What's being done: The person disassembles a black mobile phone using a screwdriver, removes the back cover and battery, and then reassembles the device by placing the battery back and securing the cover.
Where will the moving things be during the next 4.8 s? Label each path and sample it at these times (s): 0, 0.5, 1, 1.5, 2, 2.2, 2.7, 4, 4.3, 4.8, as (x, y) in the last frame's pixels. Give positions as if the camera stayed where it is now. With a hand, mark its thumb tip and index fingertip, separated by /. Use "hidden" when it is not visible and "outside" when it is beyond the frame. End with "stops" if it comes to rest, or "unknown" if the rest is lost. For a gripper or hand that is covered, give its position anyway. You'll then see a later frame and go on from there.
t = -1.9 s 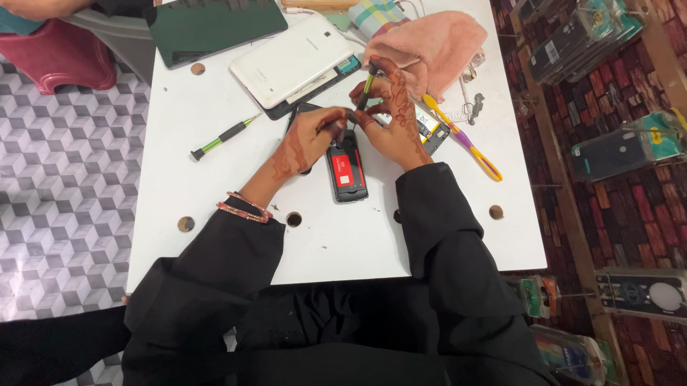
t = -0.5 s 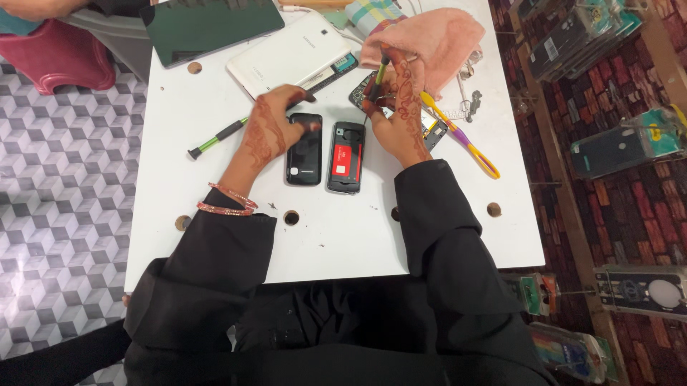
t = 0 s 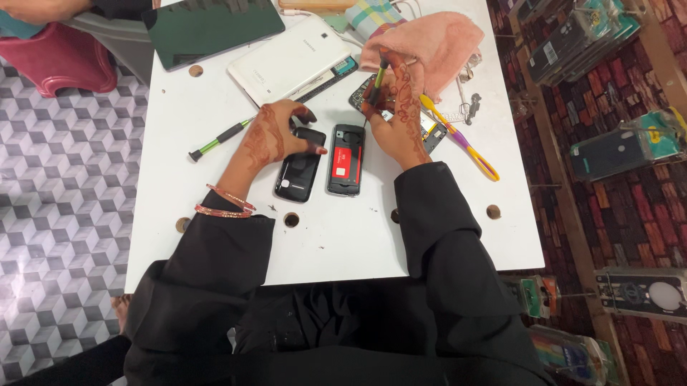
black phone back cover: (301, 164) (268, 158) (264, 165) (304, 161) (307, 162) (297, 168) (291, 169) (305, 161) stops
green and black screwdriver: (378, 84) (375, 84) (374, 84) (371, 85) (364, 89) stops
green and black screwdriver: (221, 138) (213, 129) (201, 116) (207, 132) stops
left hand: (320, 151)/(308, 122) (294, 116)/(307, 123) (291, 153)/(246, 133) (326, 156)/(305, 138) (337, 163)/(329, 121) (339, 170)/(331, 126) (341, 167)/(327, 125) (304, 128)/(293, 117) (323, 148)/(310, 112) (336, 181)/(333, 128)
right hand: (368, 109)/(390, 52) (364, 109)/(388, 52) (365, 109)/(386, 51) (360, 108)/(381, 54) (353, 101)/(370, 59) (359, 102)/(367, 62) (354, 103)/(365, 64) (362, 104)/(367, 63) (350, 105)/(365, 64) (362, 101)/(366, 67)

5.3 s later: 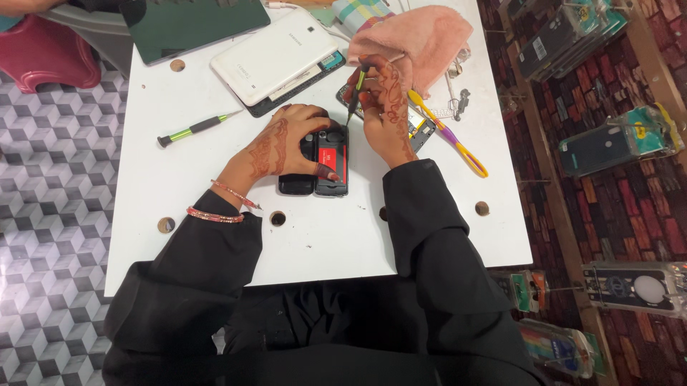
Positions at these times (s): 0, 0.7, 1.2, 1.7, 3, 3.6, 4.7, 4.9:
black phone back cover: (296, 160) (296, 160) (296, 160) (296, 160) (286, 162) stops
green and black screwdriver: (357, 89) (363, 86) (354, 92) (354, 93) (357, 89) (360, 88) (378, 81) (374, 82)
left hand: (326, 179)/(331, 129) (322, 172)/(331, 135) (294, 126)/(315, 110) (291, 135)/(320, 114) (289, 131)/(312, 108) (286, 125)/(315, 104) (290, 126)/(310, 98) (289, 120)/(305, 95)
right hand: (372, 108)/(363, 64) (371, 97)/(379, 58) (362, 104)/(370, 73) (362, 103)/(368, 75) (358, 91)/(384, 62) (353, 87)/(388, 63) (366, 75)/(409, 60) (362, 77)/(403, 62)

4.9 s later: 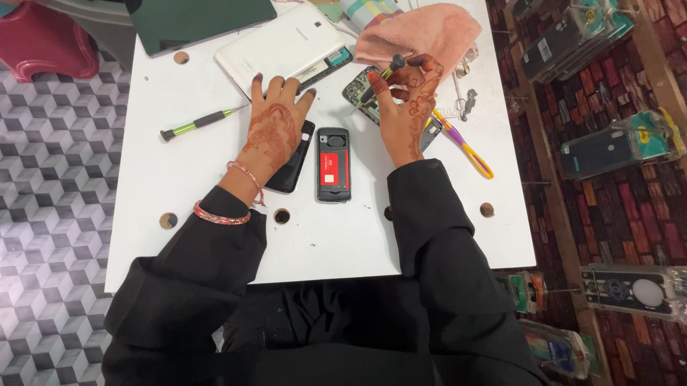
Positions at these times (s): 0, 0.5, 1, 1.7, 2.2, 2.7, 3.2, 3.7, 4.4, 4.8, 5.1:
black mobile phone body: (334, 164) (332, 165) (331, 165) (322, 157) (315, 135) stops
black phone back cover: (290, 158) (290, 158) (290, 158) (261, 168) (253, 169) stops
red phone battery: (330, 168) (328, 169) (327, 170) (327, 160) (319, 137) stops
green and black screwdriver: (381, 79) (373, 80) (362, 80) (366, 80) (366, 98) (360, 105) (358, 117) (361, 114) (362, 108) (357, 106) (356, 102)
left hand: (293, 115)/(310, 90) (337, 180)/(339, 130) (344, 177)/(330, 121) (326, 182)/(323, 142) (336, 153)/(308, 123) (334, 150)/(308, 124) (338, 149)/(314, 127) (332, 151)/(313, 126) (329, 149)/(314, 125) stops
right hand: (370, 73)/(411, 59) (368, 76)/(390, 62) (354, 91)/(374, 54) (358, 92)/(379, 64) (364, 92)/(381, 65) (356, 96)/(366, 77) (357, 118)/(362, 106) (354, 128)/(372, 103) (365, 119)/(378, 87) (351, 119)/(360, 86) (363, 116)/(363, 79)

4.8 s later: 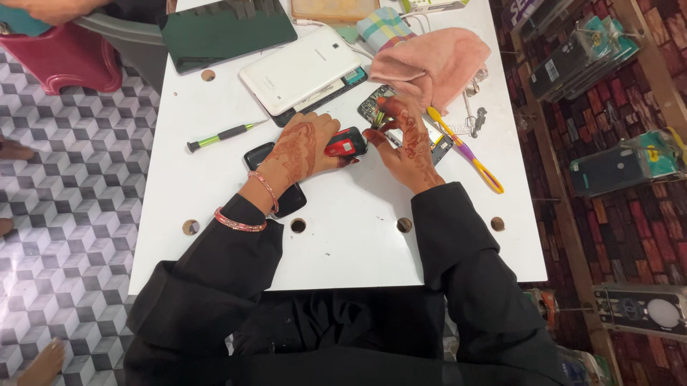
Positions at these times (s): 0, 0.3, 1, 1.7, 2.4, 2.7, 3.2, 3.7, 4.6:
black mobile phone body: (333, 146) (333, 146) (333, 148) (332, 147) (333, 147) (334, 147) (335, 146) (334, 147) (329, 160)
left hand: (352, 162)/(334, 136) (350, 162)/(335, 134) (350, 163)/(333, 139) (352, 162)/(355, 137) (353, 163)/(356, 139) (351, 162)/(358, 138) (351, 162)/(358, 139) (350, 163)/(357, 138) (312, 110)/(311, 108)
right hand: (371, 133)/(381, 103) (382, 131)/(383, 96) (373, 133)/(387, 102) (384, 135)/(387, 103) (372, 135)/(381, 104) (380, 132)/(386, 100) (380, 136)/(386, 102) (388, 136)/(388, 103) (385, 119)/(408, 104)

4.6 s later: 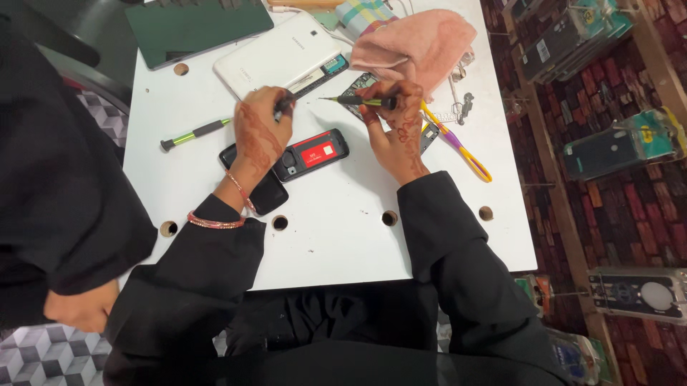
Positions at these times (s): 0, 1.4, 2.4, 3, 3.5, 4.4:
black mobile phone body: (311, 154) (311, 154) (325, 150) (328, 149) (327, 148) (328, 162)
red phone battery: (318, 154) (318, 154) (325, 150) (328, 151) (332, 153) (326, 157)
green and black screwdriver: (363, 101) (364, 99) (372, 94) (371, 98) (355, 104) (349, 127)
left hand: (291, 102)/(290, 100) (280, 115)/(304, 98) (323, 177)/(329, 144) (326, 162)/(320, 134) (343, 173)/(325, 135) (333, 165)/(325, 136)
right hand: (365, 109)/(387, 92) (364, 103)/(387, 78) (364, 106)/(391, 67) (375, 109)/(369, 83) (355, 111)/(356, 86) (339, 180)/(328, 107)

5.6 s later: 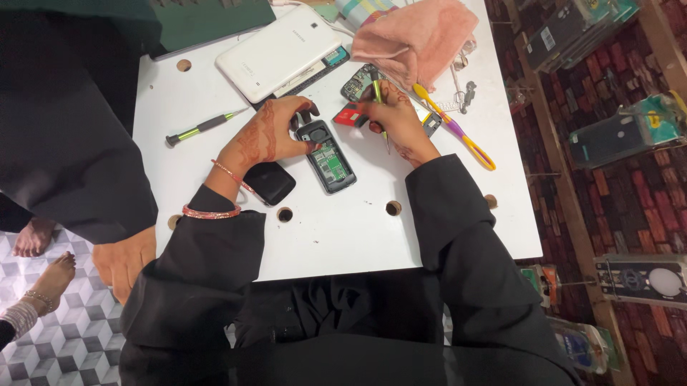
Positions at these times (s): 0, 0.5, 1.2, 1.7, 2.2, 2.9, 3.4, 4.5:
red phone battery: (352, 115) (349, 126) (346, 129) (345, 132) (348, 130) (347, 131) (355, 128) (325, 161)
green and black screwdriver: (379, 99) (362, 113) (355, 118) (357, 120) (366, 104) (357, 111) (365, 115) (344, 146)
left hand: (315, 147)/(310, 112) (307, 149)/(314, 114) (320, 150)/(316, 119) (315, 143)/(315, 129) (308, 142)/(318, 129) (322, 143)/(317, 112) (308, 114)/(298, 100) (313, 131)/(302, 117)
right hand: (362, 108)/(366, 100) (352, 123)/(356, 110) (349, 128)/(353, 112) (345, 127)/(357, 110) (359, 108)/(363, 99) (356, 145)/(346, 101) (357, 152)/(355, 108) (338, 187)/(324, 153)

